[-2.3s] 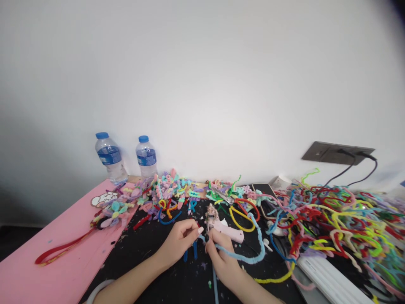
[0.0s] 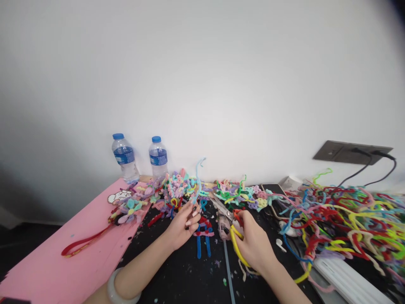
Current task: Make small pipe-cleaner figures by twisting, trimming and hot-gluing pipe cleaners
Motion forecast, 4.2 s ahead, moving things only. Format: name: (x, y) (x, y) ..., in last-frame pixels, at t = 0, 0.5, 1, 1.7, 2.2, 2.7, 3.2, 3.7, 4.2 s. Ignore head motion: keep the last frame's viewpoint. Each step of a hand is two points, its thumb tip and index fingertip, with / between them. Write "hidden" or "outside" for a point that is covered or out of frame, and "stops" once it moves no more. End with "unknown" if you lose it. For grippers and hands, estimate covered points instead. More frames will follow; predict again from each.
long light blue pipe cleaner: (197, 176) (202, 179) (205, 180) (211, 183) (221, 196) stops
scissors with red and yellow handles: (233, 220) (224, 228) (224, 228) (224, 228) (239, 210) (248, 203) stops
pink hot glue gun: (225, 226) (225, 226) (225, 226) (225, 226) (225, 226) (225, 226) (233, 219) (223, 229) (220, 230)
left hand: (195, 200)/(194, 210) (200, 206)/(196, 214) (201, 207)/(199, 214) (203, 208)/(201, 219) (201, 206)/(202, 215) (197, 202)/(198, 210) (197, 204)/(197, 211) (198, 206)/(198, 214) (199, 206)/(198, 214)
right hand: (234, 228)/(236, 220) (226, 239)/(231, 235) (226, 238)/(231, 238) (226, 239)/(231, 241) (239, 219)/(244, 219) (253, 210)/(250, 199) (240, 229)/(236, 224) (226, 243)/(228, 247) (223, 242)/(225, 251)

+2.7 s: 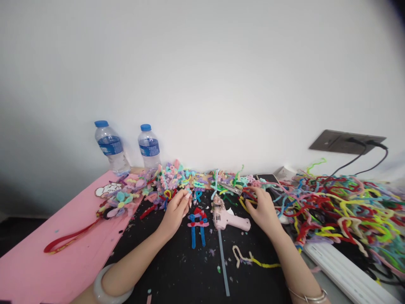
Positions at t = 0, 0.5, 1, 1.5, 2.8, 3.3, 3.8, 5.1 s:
pink hot glue gun: (225, 217) (230, 212) (221, 223) (217, 223) (231, 210) (225, 203) stops
small light blue pipe-cleaner piece: (189, 192) (190, 194) (192, 197) (192, 197) (193, 201) (196, 202) (207, 222) (194, 229)
left hand: (191, 194)/(192, 201) (191, 195)/(191, 203) (193, 198)/(193, 206) (193, 198)/(193, 206) (195, 201)/(194, 209) (197, 202)/(194, 211) (204, 223)/(203, 230) (194, 201)/(190, 214)
right hand: (248, 201)/(246, 190) (235, 219)/(231, 215) (221, 233)/(223, 237) (218, 232)/(220, 240) (228, 216)/(228, 221) (235, 211)/(232, 197) (216, 221)/(209, 220) (201, 225)/(198, 228)

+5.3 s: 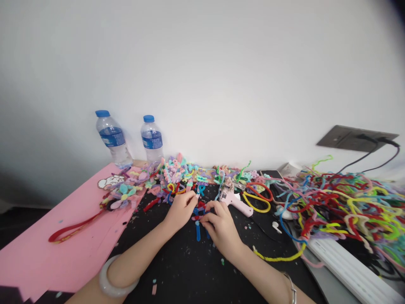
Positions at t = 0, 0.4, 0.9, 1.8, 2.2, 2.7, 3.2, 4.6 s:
long light blue pipe cleaner: (222, 182) (222, 182) (222, 182) (222, 182) hidden hidden hidden (212, 175)
left hand: (198, 196)/(194, 207) (198, 196)/(194, 207) (198, 195)/(193, 206) (197, 195)/(194, 206) (197, 195)/(194, 207) (197, 195)/(194, 207) (196, 193)/(193, 206) (189, 184)/(184, 185)
right hand: (205, 218)/(202, 222) (205, 222)/(199, 219) (202, 220)/(198, 222) (217, 202)/(211, 200) (214, 191)/(214, 195) (211, 190)/(210, 192) (207, 187)/(206, 190) (215, 202)/(211, 199)

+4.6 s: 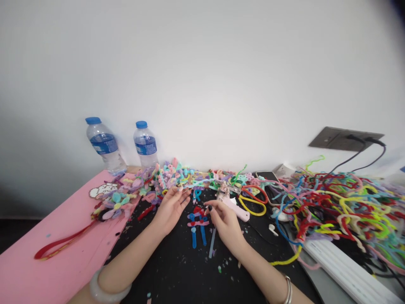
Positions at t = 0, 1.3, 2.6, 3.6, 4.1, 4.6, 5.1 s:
long light blue pipe cleaner: (206, 181) (218, 228) (229, 210) (240, 207) (241, 207) (241, 205) (241, 220)
left hand: (183, 190)/(178, 192) (195, 202)/(189, 211) (206, 212)/(204, 216) (207, 214)/(209, 219) (206, 217)/(208, 221) (204, 216)/(210, 216) (203, 215)/(208, 220)
right hand: (210, 208)/(206, 205) (222, 208)/(219, 216) (216, 212)/(219, 220) (215, 218)/(218, 229) (214, 217)/(218, 228) (214, 216)/(219, 228) (212, 225)/(217, 236)

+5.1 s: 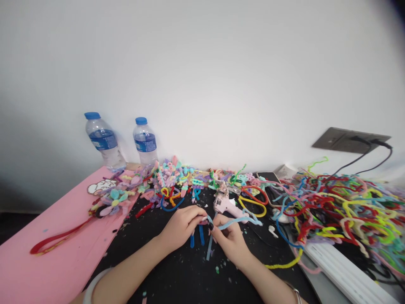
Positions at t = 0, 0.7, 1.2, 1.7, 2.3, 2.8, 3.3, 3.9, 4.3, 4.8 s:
long light blue pipe cleaner: (240, 220) (248, 221) (232, 205) (232, 206) (236, 209) (238, 215) (236, 209) stops
left hand: (202, 214)/(207, 220) (209, 218)/(207, 224) (208, 218)/(207, 228) (206, 218)/(204, 230) (205, 216)/(201, 228) (205, 213)/(198, 229) (209, 220)/(203, 231) (206, 215)/(203, 229) (207, 217)/(202, 229) (204, 212)/(204, 228)

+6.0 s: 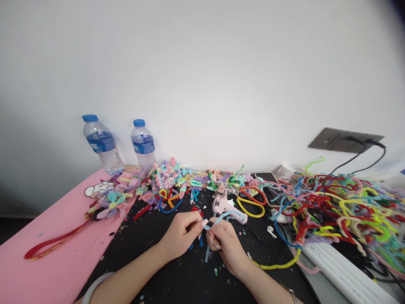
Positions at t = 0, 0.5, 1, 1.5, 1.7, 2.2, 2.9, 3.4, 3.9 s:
long light blue pipe cleaner: (234, 214) (235, 215) (233, 217) (233, 212) (236, 214) (236, 217) (245, 217) (246, 212) (210, 172)
left hand: (205, 221)/(197, 236) (205, 217)/(203, 234) (209, 224)/(204, 241) (208, 222)/(204, 235) (207, 221)/(199, 236) (206, 219)/(204, 230) (206, 218)/(205, 226) (207, 219)/(206, 230) (191, 196)/(192, 205)
right hand: (209, 223)/(213, 240) (210, 224)/(213, 241) (209, 225)/(212, 242) (213, 219)/(216, 238) (212, 221)/(212, 242) (211, 219)/(210, 238) (212, 216)/(209, 234) (214, 215)/(212, 233) (248, 200)/(244, 189)

